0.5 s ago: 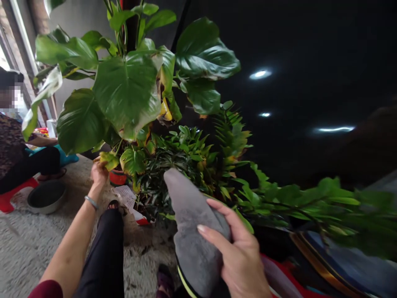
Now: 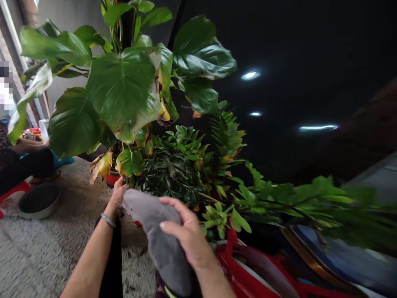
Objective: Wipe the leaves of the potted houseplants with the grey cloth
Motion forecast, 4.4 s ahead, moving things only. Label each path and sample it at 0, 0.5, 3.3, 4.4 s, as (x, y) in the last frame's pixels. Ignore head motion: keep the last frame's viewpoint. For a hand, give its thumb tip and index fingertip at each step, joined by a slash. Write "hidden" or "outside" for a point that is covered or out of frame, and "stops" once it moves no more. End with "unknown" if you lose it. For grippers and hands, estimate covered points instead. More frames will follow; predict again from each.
grey cloth with yellow-green edge: (163, 238) (148, 249) hidden hidden
left hand: (130, 186)/(131, 179) (130, 184)/(129, 182) (213, 231)/(219, 224) (185, 230)/(185, 213)
right hand: (160, 219)/(159, 199) (150, 239)/(147, 217) unknown

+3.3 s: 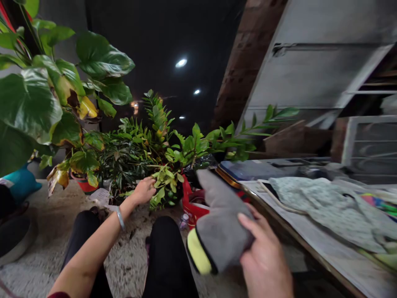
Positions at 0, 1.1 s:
left hand: (153, 189)/(158, 183) (139, 199)/(139, 187)

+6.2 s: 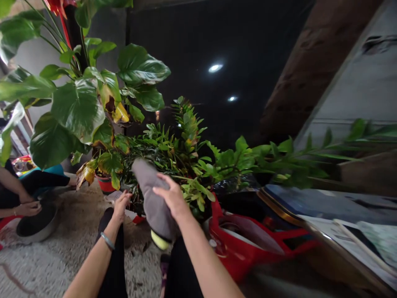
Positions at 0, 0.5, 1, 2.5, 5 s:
grey cloth with yellow-green edge: (155, 201) (155, 189) (165, 186) (168, 199) (128, 218)
left hand: (130, 194)/(130, 194) (132, 195)/(135, 193) (130, 196)/(133, 193) (130, 199)/(132, 192) (111, 194)/(105, 187)
right hand: (155, 191)/(158, 178) (157, 184)/(160, 176) (165, 182)/(169, 173) (165, 186)/(167, 174) (128, 210)/(123, 195)

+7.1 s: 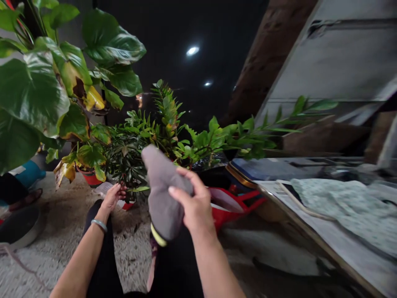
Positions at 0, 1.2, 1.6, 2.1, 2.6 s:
grey cloth with yellow-green edge: (165, 195) (222, 214) (168, 254) (161, 242) (168, 231)
left hand: (122, 185)/(123, 185) (137, 195)/(136, 190) stops
right hand: (166, 187)/(169, 172) (231, 203)/(231, 197) (171, 231)/(173, 217) (171, 215)/(169, 211) (168, 207)/(170, 205)

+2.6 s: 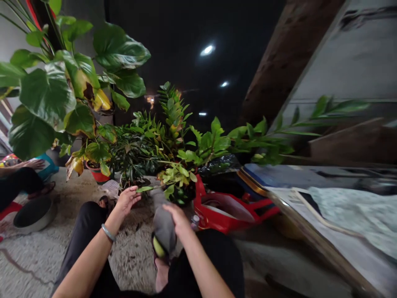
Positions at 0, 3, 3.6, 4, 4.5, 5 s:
grey cloth with yellow-green edge: (163, 225) hidden (101, 186) (100, 189) (110, 196) (111, 210)
right hand: (165, 203)/(167, 202) (139, 182)/(140, 184) (136, 181)/(139, 184) (139, 182)/(141, 186) stops

